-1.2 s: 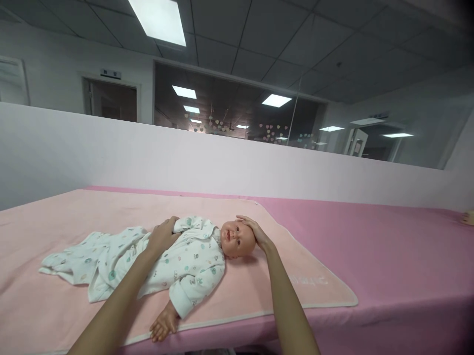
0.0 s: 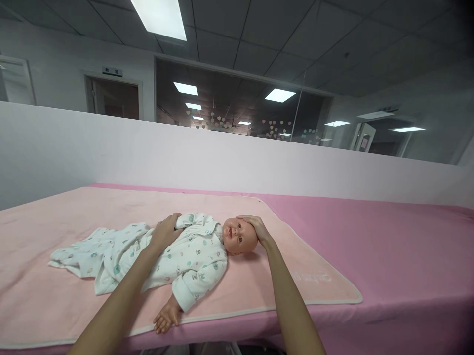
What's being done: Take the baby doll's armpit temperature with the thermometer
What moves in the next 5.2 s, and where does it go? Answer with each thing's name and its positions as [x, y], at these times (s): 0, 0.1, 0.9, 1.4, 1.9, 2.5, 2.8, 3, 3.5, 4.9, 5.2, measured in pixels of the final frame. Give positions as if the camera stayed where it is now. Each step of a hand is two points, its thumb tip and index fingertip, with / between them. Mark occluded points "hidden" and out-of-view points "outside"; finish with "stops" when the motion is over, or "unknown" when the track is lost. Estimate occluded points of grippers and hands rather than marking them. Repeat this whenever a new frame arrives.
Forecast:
left hand: [180, 228]/[182, 218] [181, 228]/[182, 218] [181, 228]/[182, 218] [181, 228]/[182, 218] [183, 227]/[182, 217] [181, 228]/[183, 218] [182, 228]/[183, 218] [181, 227]/[182, 218] [184, 223]/[180, 224] [188, 218]/[190, 210] [179, 215]/[181, 211]
right hand: [244, 219]/[238, 219] [244, 219]/[238, 219] [245, 219]/[239, 218] [245, 218]/[240, 217] [245, 219]/[240, 219] [245, 218]/[240, 219] [245, 218]/[240, 218] [246, 217]/[240, 218] [212, 239]/[210, 243] [221, 209]/[223, 204] [208, 215]/[209, 209]

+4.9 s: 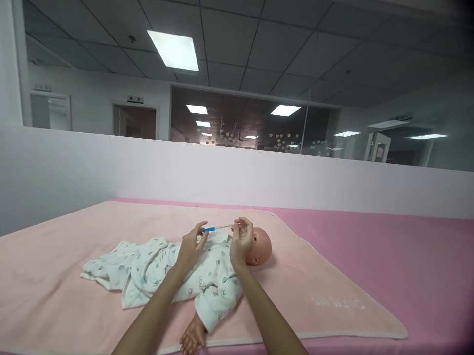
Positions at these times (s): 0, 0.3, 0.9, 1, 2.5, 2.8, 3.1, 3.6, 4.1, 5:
glass thermometer with blue end: [218, 228] [210, 229] [212, 232] [211, 232] [274, 286] stops
left hand: [207, 233]/[208, 224] [198, 230]/[199, 225] [199, 233]/[200, 230] [199, 232]/[200, 230] [228, 247]/[229, 245] [227, 248]/[229, 246] [224, 245]/[228, 249] [224, 246]/[230, 242] [223, 245]/[228, 237] [223, 249]/[227, 239]
right hand: [239, 224]/[240, 219] [226, 230]/[226, 224] [227, 232]/[223, 228] [228, 232]/[225, 228] [288, 302]/[284, 304] [263, 273]/[258, 267] [228, 248]/[222, 244] stops

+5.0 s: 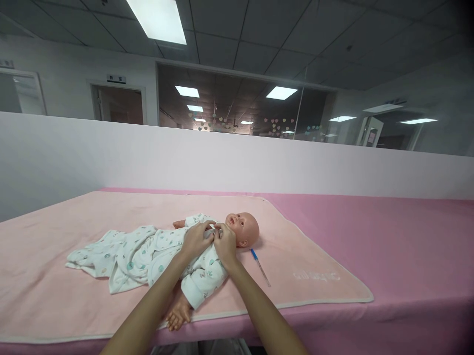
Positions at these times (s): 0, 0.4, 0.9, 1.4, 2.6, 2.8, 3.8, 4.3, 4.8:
left hand: [211, 234]/[216, 224] [211, 232]/[213, 221] [211, 233]/[214, 224] [210, 232]/[214, 226] [193, 240]/[197, 233] [192, 240]/[196, 234] [192, 238]/[193, 225] [193, 235]/[195, 235] [188, 245]/[193, 235]
right hand: [219, 231]/[213, 227] [219, 231]/[211, 228] [219, 232]/[211, 229] [219, 231]/[213, 229] [209, 234]/[206, 231] [201, 236]/[196, 232] [200, 233]/[196, 233] [200, 234]/[197, 233] [198, 238]/[195, 233]

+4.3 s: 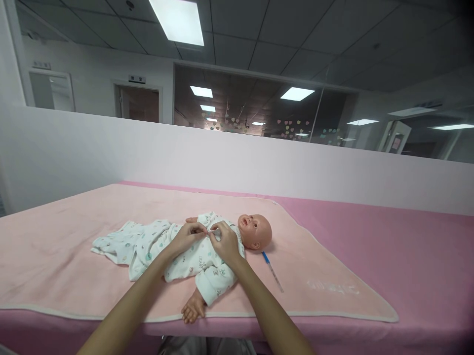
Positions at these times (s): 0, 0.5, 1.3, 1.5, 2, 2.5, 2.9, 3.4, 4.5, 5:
left hand: [207, 233]/[209, 233] [203, 242]/[207, 232] [191, 244]/[192, 240] [189, 241]/[192, 241] [187, 240]/[194, 241] [187, 238]/[192, 240] [186, 240]/[187, 244] stops
right hand: [214, 233]/[211, 232] [212, 236]/[209, 231] [194, 239]/[193, 238] [194, 237]/[194, 237] [196, 236]/[193, 238] [196, 238]/[190, 232] [243, 214]/[243, 208] [260, 227]/[260, 222] unknown

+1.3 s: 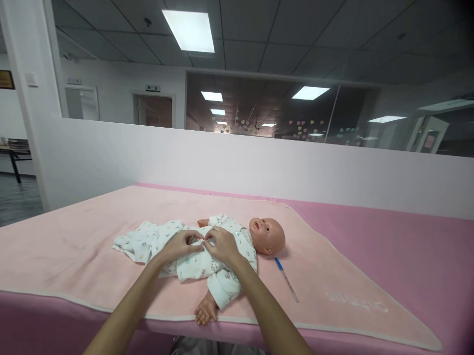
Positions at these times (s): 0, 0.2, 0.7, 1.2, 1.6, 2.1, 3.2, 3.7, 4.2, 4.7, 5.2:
right hand: [206, 242]/[205, 241] [206, 240]/[206, 240] [208, 239]/[205, 240] [208, 241]/[202, 235] [255, 218]/[254, 212] [273, 233]/[272, 227] unknown

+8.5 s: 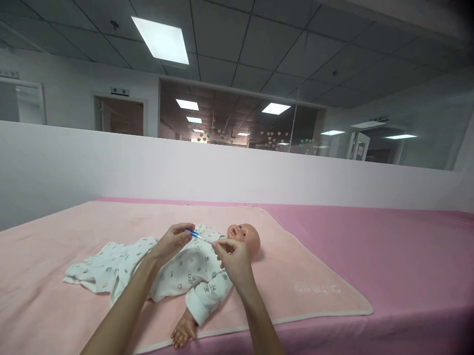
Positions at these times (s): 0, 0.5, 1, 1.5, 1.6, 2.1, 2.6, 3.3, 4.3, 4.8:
glass thermometer with blue end: [204, 239] [222, 221] [260, 276] [260, 283] stops
left hand: [189, 232]/[190, 227] [192, 231]/[200, 226] [217, 247]/[218, 237] [214, 245]/[219, 245] [213, 243]/[218, 243] [211, 243]/[218, 239] [211, 246]/[218, 243] [212, 243]/[218, 240] stops
right hand: [214, 242]/[213, 247] [218, 214]/[213, 229] [262, 282]/[256, 283] [267, 274]/[253, 261] [245, 264]/[232, 254] [217, 239]/[210, 234] [217, 247]/[210, 235] [219, 245]/[212, 239] [220, 247]/[214, 235] [221, 248]/[214, 235]

